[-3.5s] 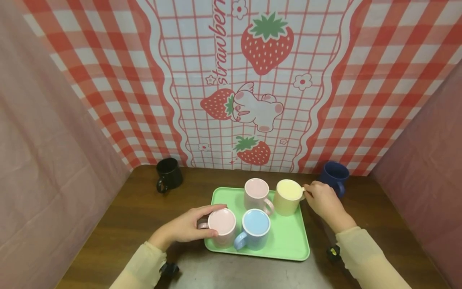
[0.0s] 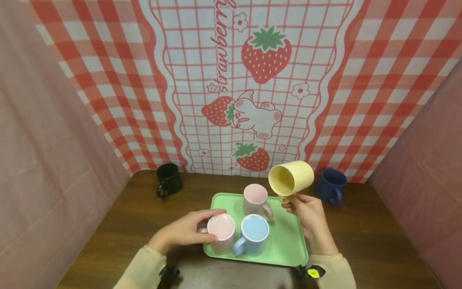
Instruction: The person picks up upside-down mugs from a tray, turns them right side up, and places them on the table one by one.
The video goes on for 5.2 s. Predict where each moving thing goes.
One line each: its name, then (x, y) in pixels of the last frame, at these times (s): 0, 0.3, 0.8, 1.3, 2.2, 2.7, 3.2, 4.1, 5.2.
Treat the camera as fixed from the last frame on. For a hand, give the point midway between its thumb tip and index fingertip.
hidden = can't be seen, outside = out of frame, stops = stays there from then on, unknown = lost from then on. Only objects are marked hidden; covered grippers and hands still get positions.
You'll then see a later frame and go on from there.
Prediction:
yellow mug: (291, 178) (289, 178) (283, 178) (281, 177) (280, 178) (276, 176) (265, 167) (218, 164) (202, 178)
left hand: (226, 224) (228, 224) (244, 188) (272, 188) (280, 195) (275, 193) (260, 182) (218, 175) (204, 185)
right hand: (290, 193) (285, 194) (278, 196) (276, 197) (275, 199) (269, 200) (270, 198) (260, 221) (259, 226)

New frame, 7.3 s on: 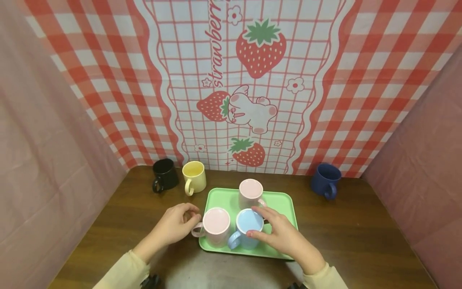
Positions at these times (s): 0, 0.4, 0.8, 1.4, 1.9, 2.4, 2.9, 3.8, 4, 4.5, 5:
left hand: (204, 213) (205, 216) (207, 221) (205, 226) (204, 226) (203, 223) (203, 222) (204, 222) (204, 222) (203, 219) (197, 212)

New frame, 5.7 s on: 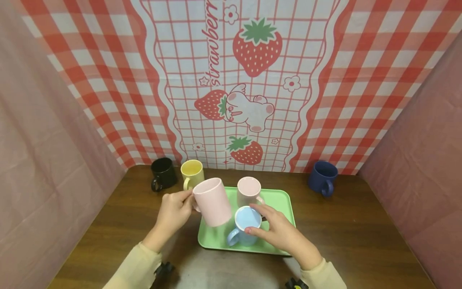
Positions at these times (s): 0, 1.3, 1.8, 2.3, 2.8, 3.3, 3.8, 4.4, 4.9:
pink mug: (212, 201) (231, 170) (232, 169) (236, 171) (246, 173) (245, 173) (244, 171) (245, 170) (253, 167)
left hand: (201, 194) (235, 185) (242, 189) (246, 192) (255, 199) (257, 197) (257, 195) (256, 199) (245, 195)
right hand: (252, 217) (254, 196) (247, 191) (244, 193) (247, 192) (249, 193) (249, 192) (254, 191) (263, 186)

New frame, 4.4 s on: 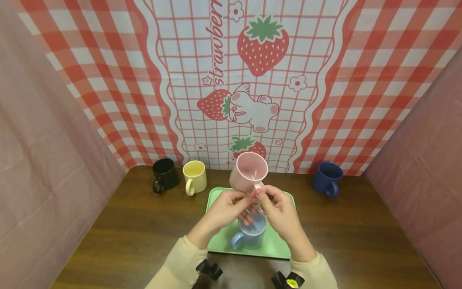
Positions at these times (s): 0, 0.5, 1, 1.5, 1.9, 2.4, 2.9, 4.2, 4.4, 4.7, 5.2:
pink mug: (249, 172) (258, 169) (273, 165) (281, 167) (286, 168) (291, 171) (299, 175) stops
left hand: (260, 201) (249, 198) (246, 198) (247, 202) (247, 208) (254, 218) (257, 221) stops
right hand: (258, 193) (268, 189) (280, 183) (288, 181) (292, 182) (297, 183) (303, 186) (305, 185) (305, 186) (311, 183) (300, 183)

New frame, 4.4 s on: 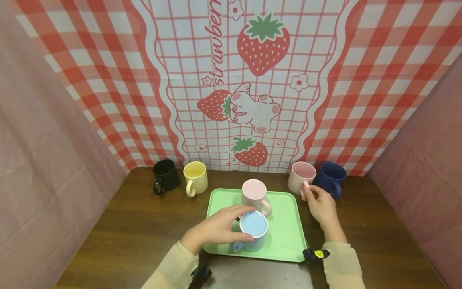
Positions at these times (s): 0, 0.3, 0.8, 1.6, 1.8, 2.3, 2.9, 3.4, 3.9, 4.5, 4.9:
pink mug: (254, 196) (254, 196) (254, 196) (254, 196) (254, 196) (255, 196) (258, 197) (259, 197) (261, 197) (265, 202) (269, 199)
right hand: (307, 187) (314, 184) (302, 184) (272, 203) (270, 205) (271, 208) (276, 205) (279, 202) (282, 197) (286, 194) (289, 191)

